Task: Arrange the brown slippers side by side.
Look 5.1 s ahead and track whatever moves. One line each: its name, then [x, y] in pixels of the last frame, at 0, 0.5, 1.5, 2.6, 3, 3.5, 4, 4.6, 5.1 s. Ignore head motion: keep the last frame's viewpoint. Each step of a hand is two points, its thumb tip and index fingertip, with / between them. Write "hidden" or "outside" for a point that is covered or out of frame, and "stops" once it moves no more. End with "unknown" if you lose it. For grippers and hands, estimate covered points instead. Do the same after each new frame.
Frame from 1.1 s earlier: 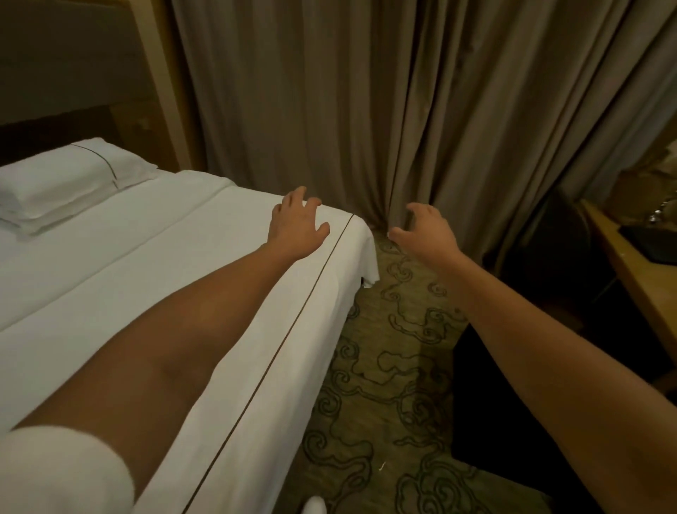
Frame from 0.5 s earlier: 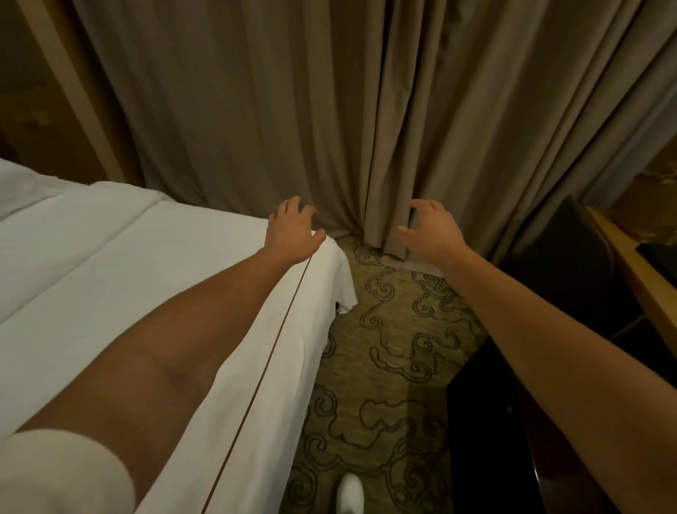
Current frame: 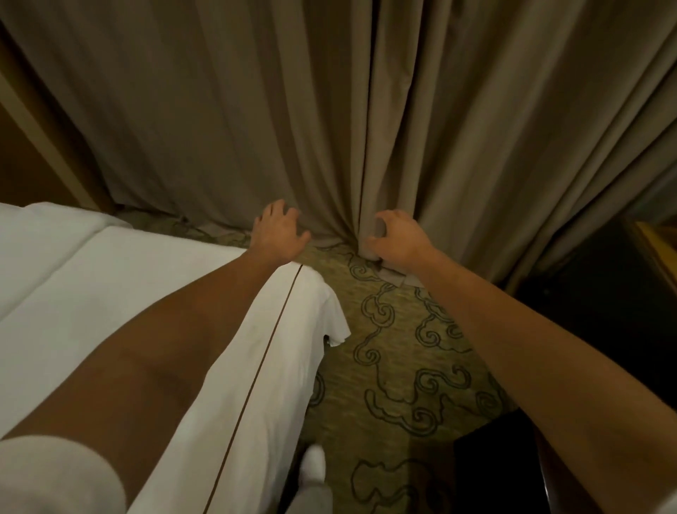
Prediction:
left hand: [306, 232]/[296, 215] [322, 163]/[312, 148] [252, 146]/[235, 143] [233, 225]/[221, 229] [238, 258]/[226, 261] [242, 278]/[235, 287] [241, 281]/[238, 291] [239, 284]/[234, 289] [242, 273]/[236, 273]
right hand: [366, 237]/[379, 213] [371, 160]/[374, 145] [285, 126]/[278, 120] [250, 209]/[244, 208] [252, 248]/[247, 245] [263, 265]/[262, 262] [263, 266]/[267, 266] [265, 265]/[266, 264] [267, 280]/[270, 286]

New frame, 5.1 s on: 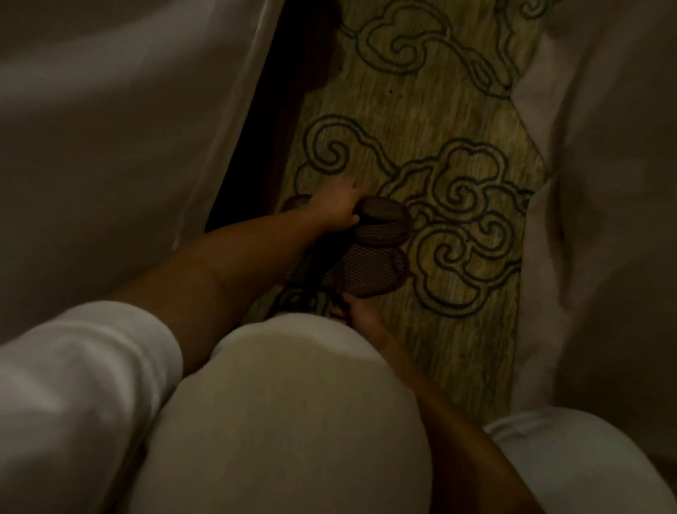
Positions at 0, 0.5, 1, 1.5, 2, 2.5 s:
left hand: [356, 215]/[358, 197] [348, 206]/[353, 200] [348, 205]/[351, 199] [347, 222]/[351, 204] [343, 248]/[352, 205] [345, 247]/[354, 204]
right hand: [341, 296]/[333, 300] [349, 293]/[341, 298] [340, 286]/[329, 290] [350, 293]/[345, 292] [336, 295]/[331, 301] [327, 292]/[322, 298]

